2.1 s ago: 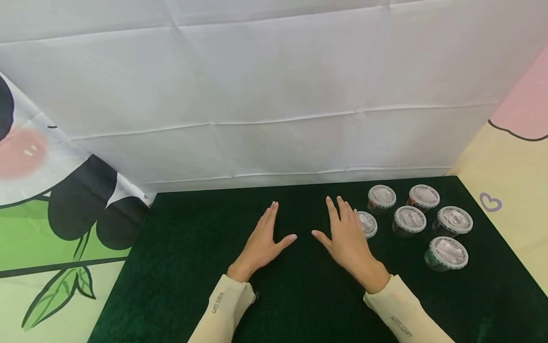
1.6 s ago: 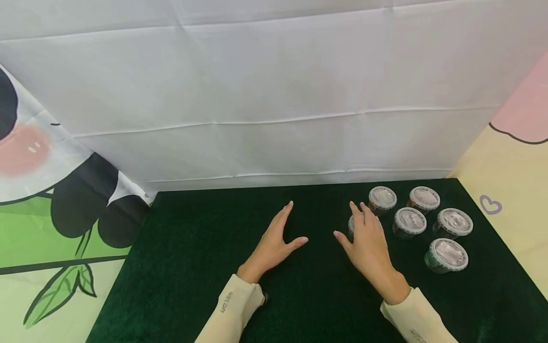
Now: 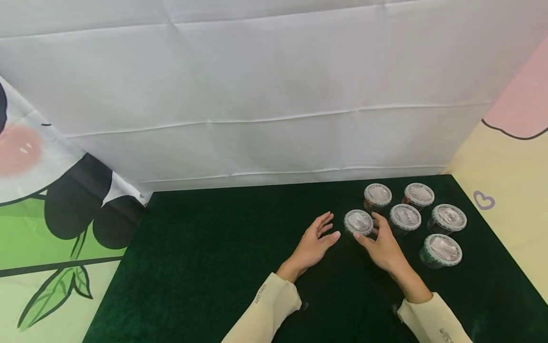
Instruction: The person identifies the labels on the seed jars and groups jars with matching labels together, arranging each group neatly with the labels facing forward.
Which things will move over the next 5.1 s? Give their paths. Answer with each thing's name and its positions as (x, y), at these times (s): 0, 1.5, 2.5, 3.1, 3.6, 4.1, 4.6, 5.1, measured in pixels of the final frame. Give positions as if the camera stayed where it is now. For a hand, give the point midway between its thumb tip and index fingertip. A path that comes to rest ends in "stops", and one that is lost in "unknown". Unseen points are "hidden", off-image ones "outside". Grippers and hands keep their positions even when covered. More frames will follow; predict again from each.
green-labeled seed jar with clear lid: (358, 225) (348, 225) (328, 236) (322, 236) (319, 238) (316, 238) stops
left hand: (326, 220) (328, 224) (312, 227) (305, 227) (304, 228) (302, 227) stops
right hand: (357, 222) (346, 223) (327, 227) (322, 225) (318, 225) (317, 225) stops

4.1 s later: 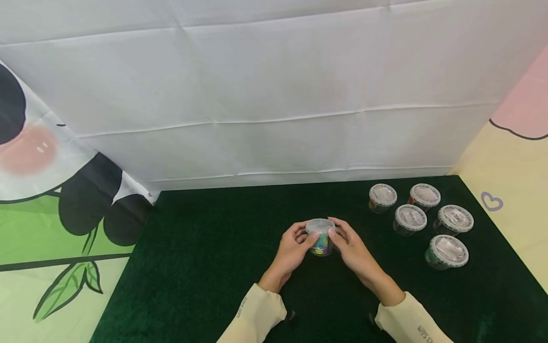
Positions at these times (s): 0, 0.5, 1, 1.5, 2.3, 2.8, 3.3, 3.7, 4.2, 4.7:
green-labeled seed jar with clear lid: (320, 236) (319, 238) (318, 237) (319, 238) (317, 238) (316, 237) (314, 237) (313, 238) (310, 238) (301, 237)
left hand: (307, 226) (305, 225) (304, 226) (305, 228) (301, 224) (301, 226) (299, 226) (297, 225) (295, 225) (287, 224)
right hand: (322, 224) (320, 224) (318, 224) (316, 225) (317, 224) (315, 225) (315, 223) (313, 224) (311, 225) (302, 224)

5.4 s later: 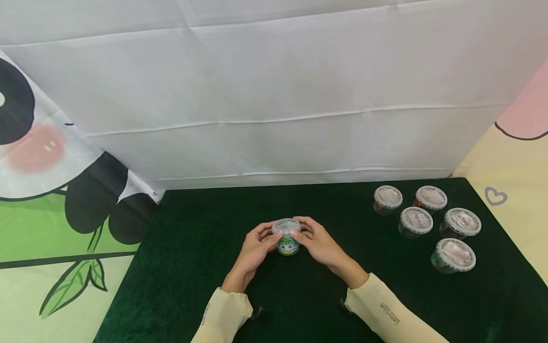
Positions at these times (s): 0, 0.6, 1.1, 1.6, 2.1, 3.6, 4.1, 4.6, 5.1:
green-labeled seed jar with clear lid: (287, 236) (270, 234) (257, 232) (244, 225) (237, 220) (232, 216) stops
left hand: (272, 226) (254, 226) (241, 224) (229, 220) (223, 216) (218, 214) (218, 214) (216, 214) (207, 212)
right hand: (286, 224) (268, 223) (254, 221) (241, 216) (235, 213) (230, 211) (230, 211) (231, 210) (244, 208)

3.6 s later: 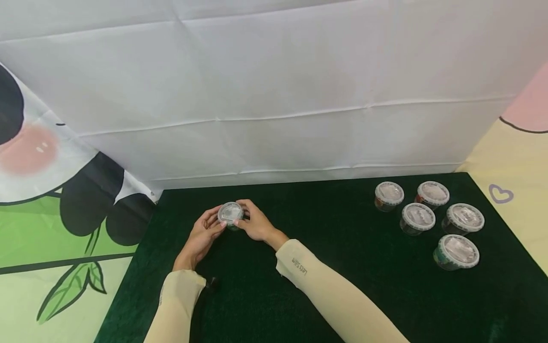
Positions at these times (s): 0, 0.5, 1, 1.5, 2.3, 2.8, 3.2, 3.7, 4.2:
left hand: (217, 214) (217, 214) (215, 213) (206, 211) (213, 204) (234, 209) (248, 213) (265, 219) (277, 223)
right hand: (229, 210) (229, 210) (231, 209) (244, 207) (269, 202) (283, 203) (293, 207) (307, 213) (321, 219)

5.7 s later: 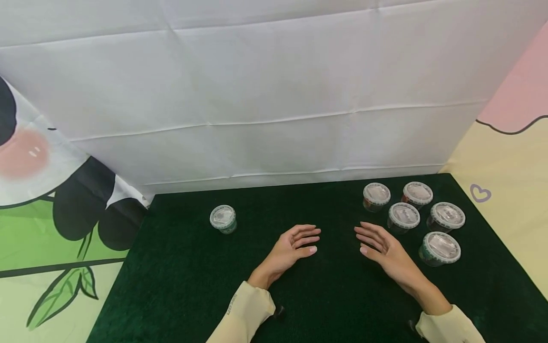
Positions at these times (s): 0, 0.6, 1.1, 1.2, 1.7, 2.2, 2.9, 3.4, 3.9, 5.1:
left hand: (307, 235) (318, 240) (328, 242) (330, 242) (340, 243) (352, 246) (371, 249) (380, 252) (392, 254) (416, 254)
right hand: (352, 233) (373, 236) (397, 236) (402, 236) (426, 236) (447, 236) (458, 241) (445, 246) (441, 246) (438, 246)

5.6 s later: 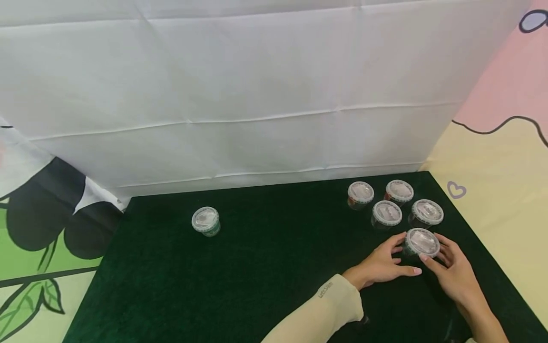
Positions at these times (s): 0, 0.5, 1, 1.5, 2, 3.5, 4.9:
green-labeled seed jar with clear lid: (420, 246) (409, 244) (394, 241) (379, 239) (362, 236) (319, 234) (295, 238)
left hand: (404, 250) (391, 247) (373, 242) (359, 239) (342, 235) (301, 232) (280, 228)
right hand: (418, 242) (407, 240) (392, 239) (377, 235) (359, 232) (315, 228) (295, 229)

